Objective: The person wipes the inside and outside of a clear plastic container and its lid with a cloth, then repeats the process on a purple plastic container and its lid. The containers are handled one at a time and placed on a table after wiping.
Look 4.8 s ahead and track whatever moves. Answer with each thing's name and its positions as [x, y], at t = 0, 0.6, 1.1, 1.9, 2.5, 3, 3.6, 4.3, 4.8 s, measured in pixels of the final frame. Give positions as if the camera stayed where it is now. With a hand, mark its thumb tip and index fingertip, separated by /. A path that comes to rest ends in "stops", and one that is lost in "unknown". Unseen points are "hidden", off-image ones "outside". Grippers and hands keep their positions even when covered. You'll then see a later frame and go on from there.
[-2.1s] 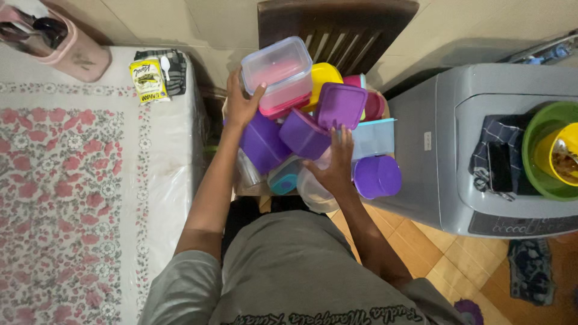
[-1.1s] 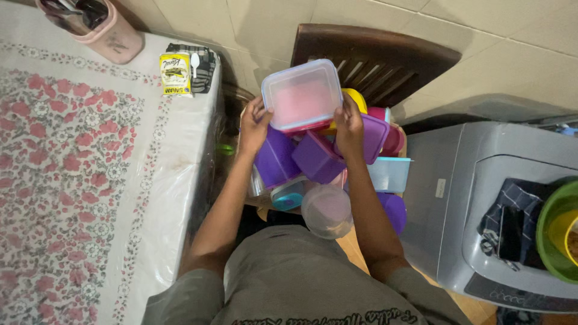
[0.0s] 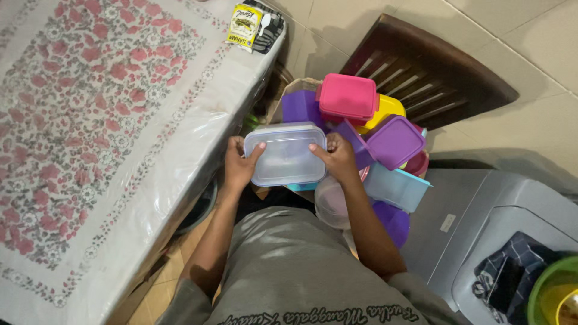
clear plastic container: [286, 153] [274, 164] [265, 163] [211, 167] [190, 158] [192, 148] [191, 141] [183, 164] [183, 164]
clear lid with blue seal: [286, 157] [274, 165] [263, 162] [207, 164] [185, 155] [187, 145] [184, 139] [176, 161] [176, 161]
yellow salt packet: [243, 25] [243, 25] [243, 25] [243, 25] [243, 25] [243, 25] [243, 25] [230, 23] [206, 5]
left hand: [263, 144]/[247, 146] [240, 160]/[230, 165] [217, 160]/[214, 172] [133, 176]/[125, 186] [108, 160]/[91, 152] [129, 118]/[118, 106] [127, 81]/[115, 73] [210, 17]/[204, 15] [190, 14]/outside
right hand: [312, 147]/[324, 147] [287, 158]/[297, 158] [265, 145]/[279, 155] [175, 154]/[185, 151] [164, 150]/[183, 156] [173, 160]/[193, 165] [210, 47]/[217, 49] [220, 17]/[230, 25] [233, 23]/[244, 27]

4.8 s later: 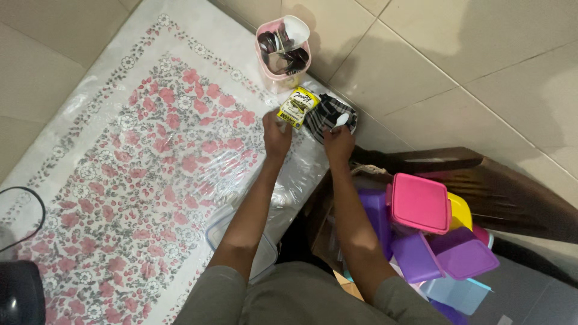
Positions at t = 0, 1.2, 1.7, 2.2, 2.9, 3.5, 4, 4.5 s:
clear plastic container: [246, 242] [246, 242] [249, 230] [221, 253] [206, 281] [194, 310] outside outside
clear lid with blue seal: [240, 241] [240, 241] [248, 223] [227, 234] [224, 238] [226, 237] [225, 236] [213, 237]
black plaid cloth: [329, 117] [325, 139] [262, 220] [205, 262] [204, 291] stops
small white plastic spoon: [340, 121] [275, 108] stops
left hand: [289, 125]/[279, 111] [283, 177]/[279, 166] [217, 264]/[193, 256] [188, 298]/[173, 294] [186, 300]/[182, 308] [187, 301]/[185, 306] [184, 320]/[174, 321] outside
right hand: [324, 130]/[334, 134] [317, 159]/[324, 151] [268, 232]/[269, 225] [218, 276]/[220, 269] [200, 287]/[211, 277] [203, 287]/[213, 264] [201, 284]/[208, 261] [190, 274]/[185, 275]

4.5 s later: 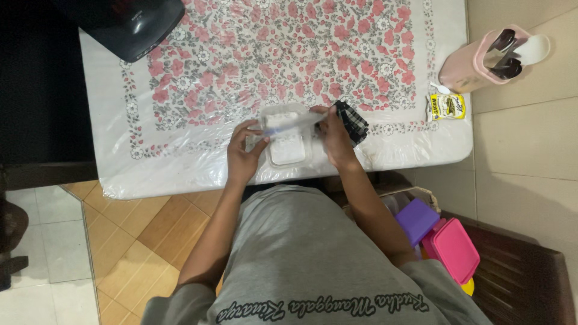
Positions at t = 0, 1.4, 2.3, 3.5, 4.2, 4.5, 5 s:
clear lid with blue seal: [289, 125] [279, 133] [285, 126] [275, 113] [279, 129] [271, 125] [277, 119]
black plaid cloth: [349, 124] [303, 119] [296, 116] [285, 136] [298, 110] [279, 139] [285, 138]
left hand: [267, 141]/[261, 136] [261, 135]/[262, 132] [265, 131]/[270, 122] [250, 123]/[255, 121] [255, 137]/[260, 126] [245, 130]/[249, 120] [252, 127]/[256, 119]
right hand: [334, 110]/[313, 111] [302, 132]/[312, 112] [295, 138]/[296, 115] [291, 156]/[270, 147] [297, 131]/[285, 118] [285, 163]/[266, 157] [289, 161]/[274, 152]

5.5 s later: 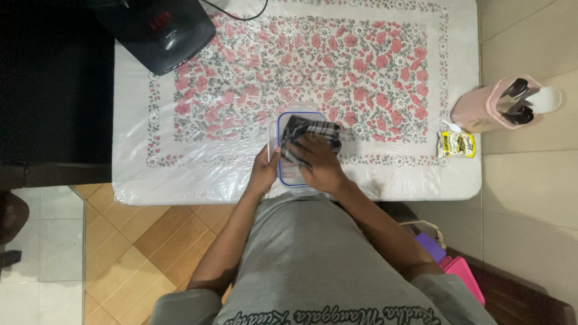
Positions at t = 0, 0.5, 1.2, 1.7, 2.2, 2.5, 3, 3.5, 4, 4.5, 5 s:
clear lid with blue seal: [302, 149] [299, 145] [295, 142] [298, 140] [299, 153] [303, 135] [304, 159] [295, 151] [286, 142] [282, 139] [265, 141]
black plaid cloth: [310, 136] [314, 123] [305, 126] [311, 120] [311, 141] [311, 147] [318, 161] [295, 145] [296, 161] [302, 156] [293, 169]
left hand: [279, 148]/[285, 142] [277, 144]/[282, 136] [273, 143]/[278, 136] [276, 142]/[280, 132] [283, 157]/[287, 149] [312, 175]/[305, 143] [278, 141]/[288, 137] [269, 145]/[281, 132] [255, 140]/[267, 126] [253, 138]/[264, 124] [242, 143]/[248, 129]
right hand: [303, 164]/[293, 146] [308, 145]/[300, 128] [295, 153]/[283, 137] [298, 146]/[294, 129] [304, 161]/[303, 143] [297, 157]/[314, 128] [325, 144]/[321, 140] [293, 161]/[298, 143] [291, 192]/[279, 166] [292, 183]/[288, 161] [298, 186]/[296, 169]

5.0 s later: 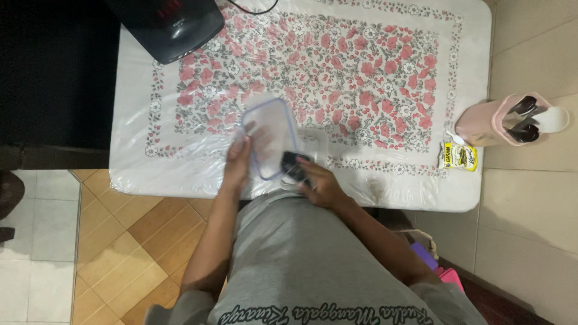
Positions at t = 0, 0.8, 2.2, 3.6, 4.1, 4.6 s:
clear plastic container: [310, 153] [313, 159] [310, 172] [304, 168] [318, 171] [313, 177]
clear lid with blue seal: [270, 138] [247, 146] stops
black plaid cloth: [295, 168] [299, 151] [318, 161] [320, 148] [301, 184] [298, 188]
left hand: [247, 137]/[254, 124] [290, 152]/[290, 136] [309, 164]/[312, 142] [306, 154]/[307, 137] [307, 162]/[308, 150] [295, 170]/[299, 160]
right hand: [299, 185]/[299, 168] [295, 143]/[294, 139] [313, 168]/[308, 162] [313, 160]/[311, 152] [308, 193]/[300, 185] [304, 195]/[298, 187]

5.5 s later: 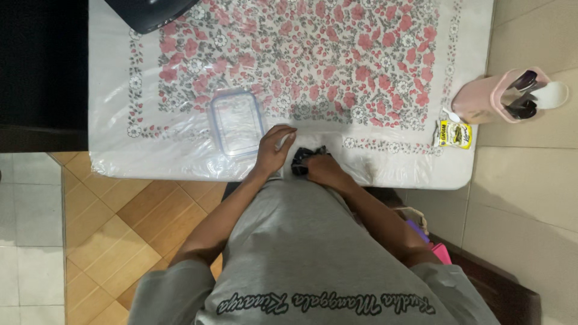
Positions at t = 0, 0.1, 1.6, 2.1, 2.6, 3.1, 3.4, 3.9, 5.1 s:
clear plastic container: [309, 153] [310, 153] [293, 137] [304, 149] [296, 139] [298, 130] [290, 103] [288, 91] [281, 104]
black plaid cloth: [305, 160] [297, 162] [339, 119] [320, 108] [311, 113] [332, 110] [318, 125] [308, 137] [291, 110]
left hand: [294, 136]/[294, 130] [296, 135]/[296, 130] [258, 124]/[269, 125] [289, 135]/[290, 141] [276, 111]/[282, 132] [269, 115]/[276, 115] [257, 107]/[271, 113] [288, 116]/[300, 120] [270, 125]/[259, 108]
right hand: [312, 174]/[306, 166] [301, 171]/[291, 162] [347, 132]/[350, 114] [314, 124]/[319, 110] [303, 130]/[310, 111] [339, 105]/[332, 105] [326, 117]/[314, 116] [322, 119]/[303, 120] [283, 135]/[282, 111]

